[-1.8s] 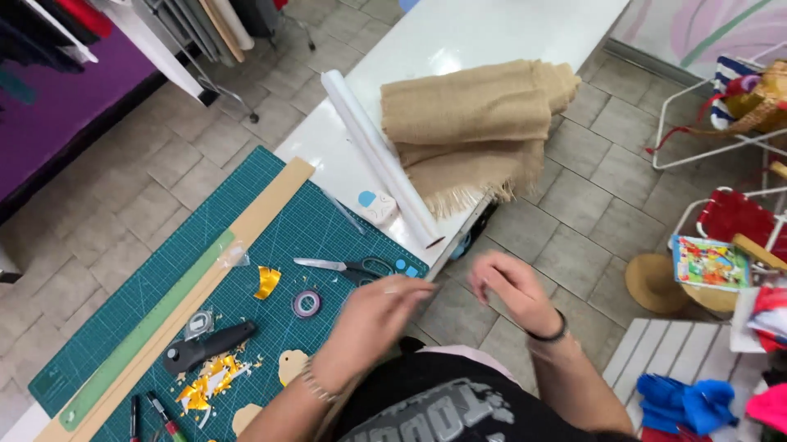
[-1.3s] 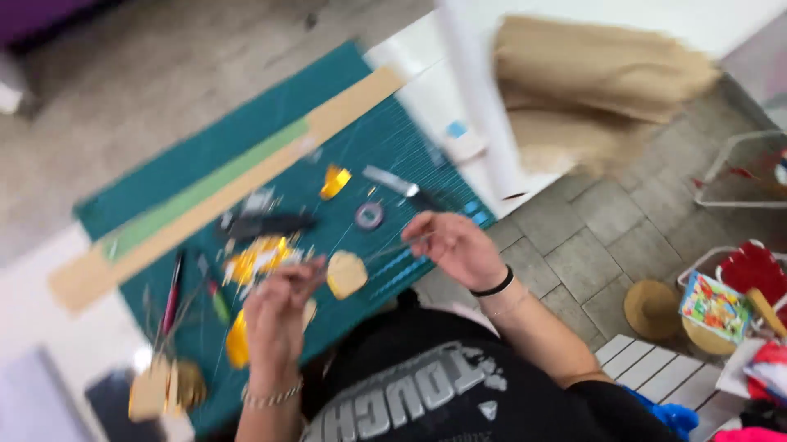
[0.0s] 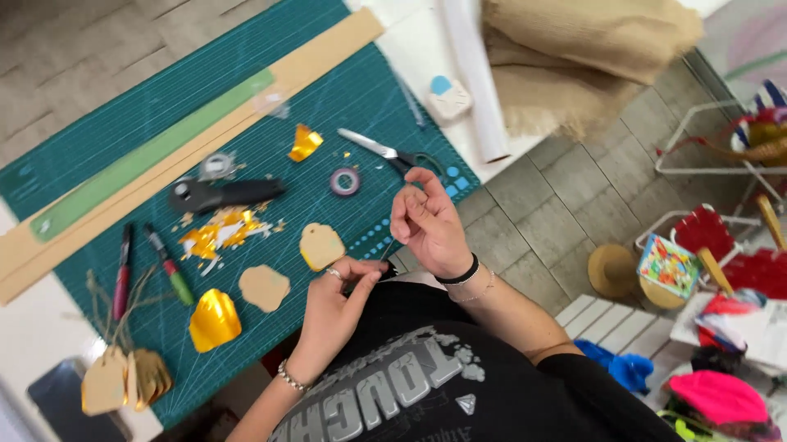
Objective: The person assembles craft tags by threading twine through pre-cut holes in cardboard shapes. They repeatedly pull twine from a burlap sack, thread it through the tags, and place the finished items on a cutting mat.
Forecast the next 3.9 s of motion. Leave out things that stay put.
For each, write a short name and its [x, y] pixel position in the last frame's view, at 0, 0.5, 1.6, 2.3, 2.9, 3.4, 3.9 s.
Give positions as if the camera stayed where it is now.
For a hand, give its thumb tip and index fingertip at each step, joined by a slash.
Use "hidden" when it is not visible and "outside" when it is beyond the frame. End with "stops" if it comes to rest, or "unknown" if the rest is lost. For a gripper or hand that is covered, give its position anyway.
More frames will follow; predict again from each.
left hand: [378, 273]/[379, 274] [376, 244]/[376, 244] [296, 273]/[304, 273] [197, 354]/[148, 321] [250, 388]/[255, 373] [252, 348]/[251, 340] [275, 308]/[277, 306]
right hand: [409, 198]/[409, 177] [517, 202]/[518, 198] [303, 283]/[311, 294] [275, 281]/[278, 290] [283, 299]/[283, 304] [269, 331]/[271, 332] [293, 307]/[285, 301]

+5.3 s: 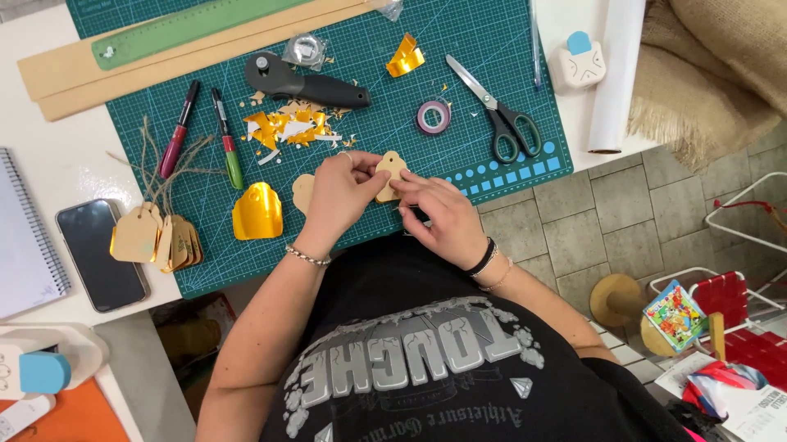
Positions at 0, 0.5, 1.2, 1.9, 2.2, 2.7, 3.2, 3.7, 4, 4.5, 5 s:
gold-backed cardboard tag: [390, 174] [394, 192] [398, 194] [405, 229] [403, 232] [400, 234] [396, 217] [395, 215] [395, 215] [397, 215] [405, 207]
left hand: [386, 177]/[381, 164] [391, 193]/[383, 178] [399, 204]/[393, 190] [402, 213]/[397, 194] [401, 212]/[397, 196] [397, 209]/[400, 201] [400, 216]/[395, 195] [398, 218]/[393, 195] [394, 214]/[387, 191] [401, 219]/[394, 201] [400, 214]/[399, 206]
right hand: [398, 206]/[400, 206] [409, 179]/[411, 180] [403, 183]/[407, 186] [403, 202]/[401, 203] [401, 204]/[403, 207] [406, 206]/[408, 211] [404, 206]/[405, 206] [405, 204]/[410, 206] [410, 208]/[413, 211] [410, 205]/[415, 209] [411, 203]/[411, 204]

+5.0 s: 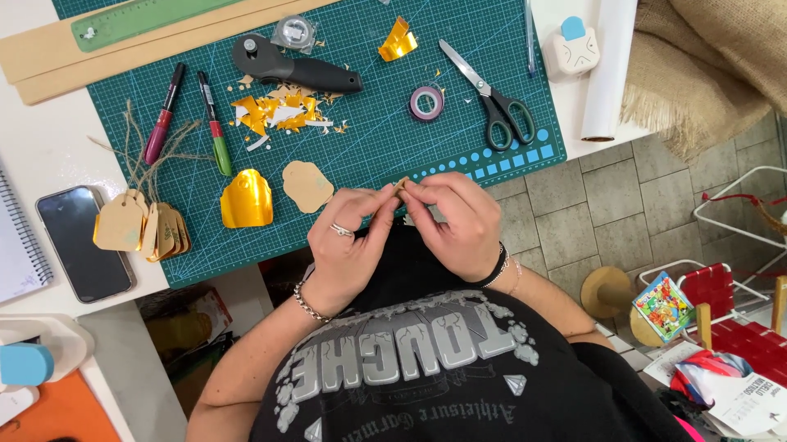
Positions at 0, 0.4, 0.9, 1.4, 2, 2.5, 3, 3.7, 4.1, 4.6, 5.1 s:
gold-backed cardboard tag: [400, 192] [397, 196] [391, 218] [386, 216] [383, 201] [385, 210] [393, 208] [406, 217] [402, 226] [276, 230] [162, 233]
strand of jute twine: hidden hidden hidden hidden [405, 197] [403, 194] [401, 191] [409, 174] [392, 180] [417, 230] [321, 169]
left hand: [394, 198]/[393, 190] [400, 206]/[397, 190] [390, 190]/[393, 175] [376, 182]/[386, 187] [374, 188]/[376, 193] [375, 191]/[379, 194] [422, 236]/[382, 147] [405, 223]/[433, 214] [408, 233]/[434, 240] [388, 240]/[421, 247] [250, 238]/[269, 227]
right hand: [405, 187]/[405, 187] [407, 185]/[406, 186] [398, 192]/[397, 190] [396, 194]/[397, 187] [435, 197]/[447, 184] [396, 196]/[413, 188] [385, 190]/[408, 179] [417, 111]/[454, 123] [364, 104]/[396, 95] [490, 221]/[483, 230] [359, 137]/[367, 125]

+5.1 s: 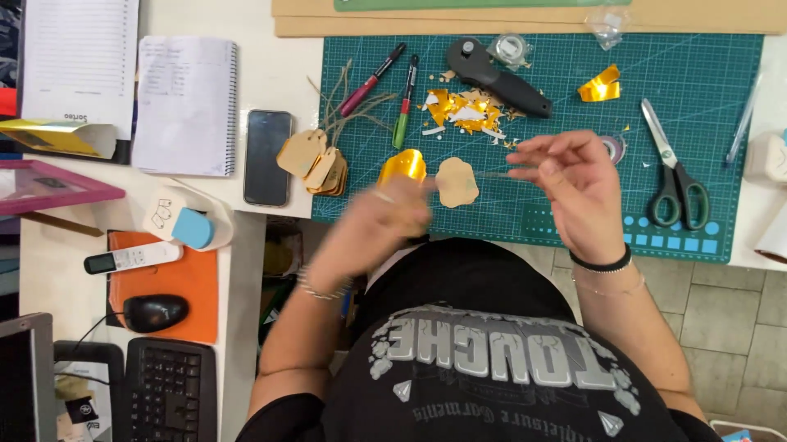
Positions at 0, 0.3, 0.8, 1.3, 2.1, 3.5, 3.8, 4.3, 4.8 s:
gold-backed cardboard tag: [331, 174] [282, 155] [284, 157] [284, 157] [284, 157] [284, 157] [284, 157] hidden hidden
strand of jute twine: [489, 174] [305, 102] [307, 112] [307, 112] [307, 112] [307, 112] hidden hidden hidden
brown cardboard tag: [456, 182] [456, 182] [455, 182] [459, 181] [449, 174] [535, 178] [549, 179] [624, 200] hidden
gold foil tag: [403, 168] [403, 168] [403, 174] [407, 170] [409, 166] [550, 172] [570, 182] [613, 204] hidden
left hand: [424, 209]/[440, 206] [297, 145]/[291, 115] [391, 178]/[379, 174] [390, 173]/[387, 154] [390, 172]/[389, 138] [519, 214]/[525, 184] [530, 214]/[539, 185] [692, 263]/[739, 238] [743, 272]/[784, 248]
right hand: [542, 161]/[554, 153] [488, 196]/[494, 185] [448, 204]/[466, 157] [458, 202]/[481, 151] [457, 177]/[462, 155] [540, 173]/[547, 166] [555, 177]/[559, 168] outside outside

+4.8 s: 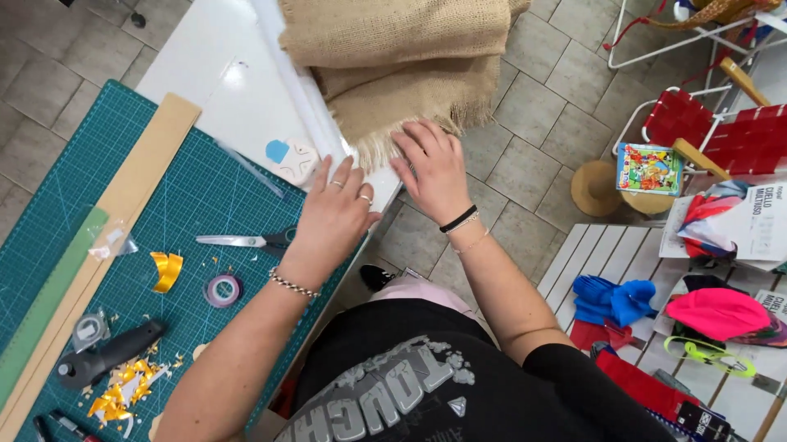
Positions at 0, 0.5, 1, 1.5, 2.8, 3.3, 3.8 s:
strand of jute twine: hidden hidden hidden hidden hidden [416, 134] [443, 153]
left hand: [381, 218]/[368, 189] [371, 124]/[389, 113] [361, 118]/[389, 114] [363, 118]/[389, 112] [367, 121]/[390, 107] [370, 122]/[390, 106] [375, 118]/[392, 99]
right hand: [392, 159]/[392, 137] [383, 155]/[394, 125] [376, 143]/[393, 121] [403, 132]/[401, 122] [409, 132]/[414, 135] [430, 144]/[428, 149] [433, 187]/[453, 204]

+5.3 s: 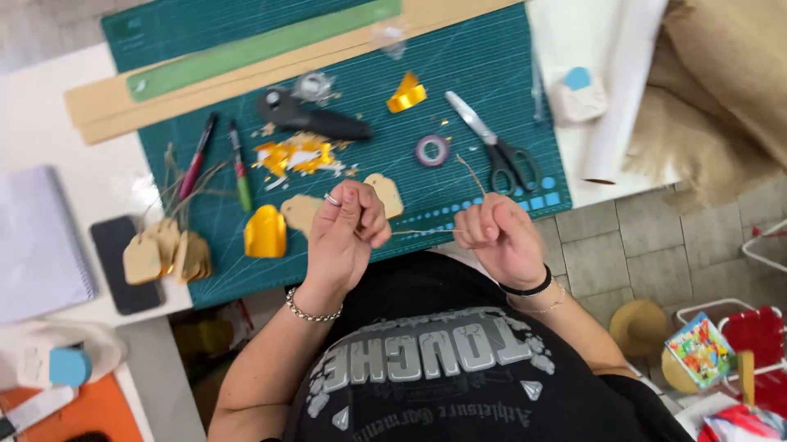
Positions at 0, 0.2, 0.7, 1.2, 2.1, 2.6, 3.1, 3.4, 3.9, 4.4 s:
strand of jute twine: [424, 231] [385, 257] [363, 277] [363, 274] [371, 265] [370, 266] [364, 297] [365, 298] stops
left hand: [350, 188]/[368, 204] [310, 203]/[337, 217] [319, 286]/[325, 300] [339, 246]/[339, 219] [351, 245]/[355, 245] [369, 262]/[368, 257] [381, 276]/[381, 264] [382, 269]/[384, 266] [382, 267]/[379, 250] [372, 256]/[373, 258]
right hand: [502, 205]/[495, 238] [455, 211]/[454, 243] [431, 223]/[430, 256] [386, 260]/[385, 285] [377, 266]/[378, 281] [369, 268]/[363, 251] [376, 265]/[378, 260] [386, 262]/[375, 252] [384, 258]/[381, 257] [377, 253]/[375, 255]

